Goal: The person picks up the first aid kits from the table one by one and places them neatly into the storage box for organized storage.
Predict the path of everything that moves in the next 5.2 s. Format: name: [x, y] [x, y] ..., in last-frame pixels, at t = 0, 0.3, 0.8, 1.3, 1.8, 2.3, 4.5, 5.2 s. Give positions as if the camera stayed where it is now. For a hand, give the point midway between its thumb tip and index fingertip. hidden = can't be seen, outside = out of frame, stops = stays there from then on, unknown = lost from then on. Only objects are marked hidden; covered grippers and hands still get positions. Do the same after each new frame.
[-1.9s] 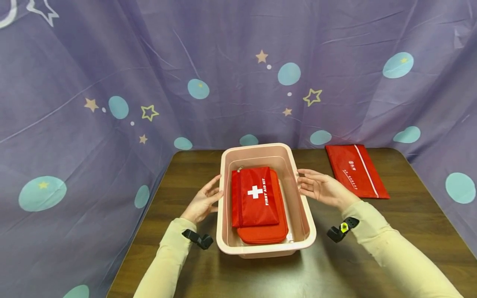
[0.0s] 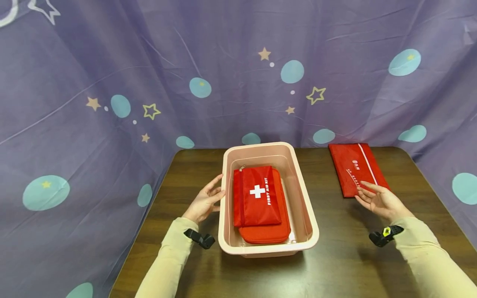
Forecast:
flat red pouch with white stripe: [359, 170] [359, 170] [359, 170] [359, 170] [359, 170] [359, 170] [349, 173] [347, 171]
right hand: [359, 183] [366, 182] [367, 183] [370, 184] [362, 185] [360, 187] [362, 184] [357, 177]

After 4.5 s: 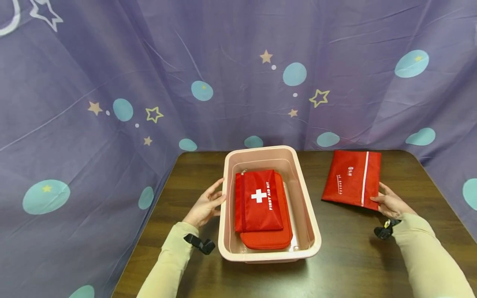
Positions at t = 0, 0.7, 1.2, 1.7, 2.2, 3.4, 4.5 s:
flat red pouch with white stripe: [353, 178] [351, 176] [350, 173] [351, 172] [352, 170] [345, 146] [304, 139]
right hand: [366, 188] [362, 181] [360, 176] unknown

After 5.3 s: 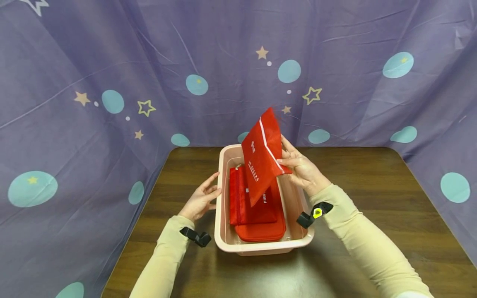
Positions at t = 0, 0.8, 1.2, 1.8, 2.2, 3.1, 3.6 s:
flat red pouch with white stripe: [263, 155] [248, 173] [246, 182] [248, 193] [249, 195] [259, 201] [259, 201]
right hand: [272, 147] [254, 162] [249, 171] [255, 176] [261, 172] [287, 168] [304, 172]

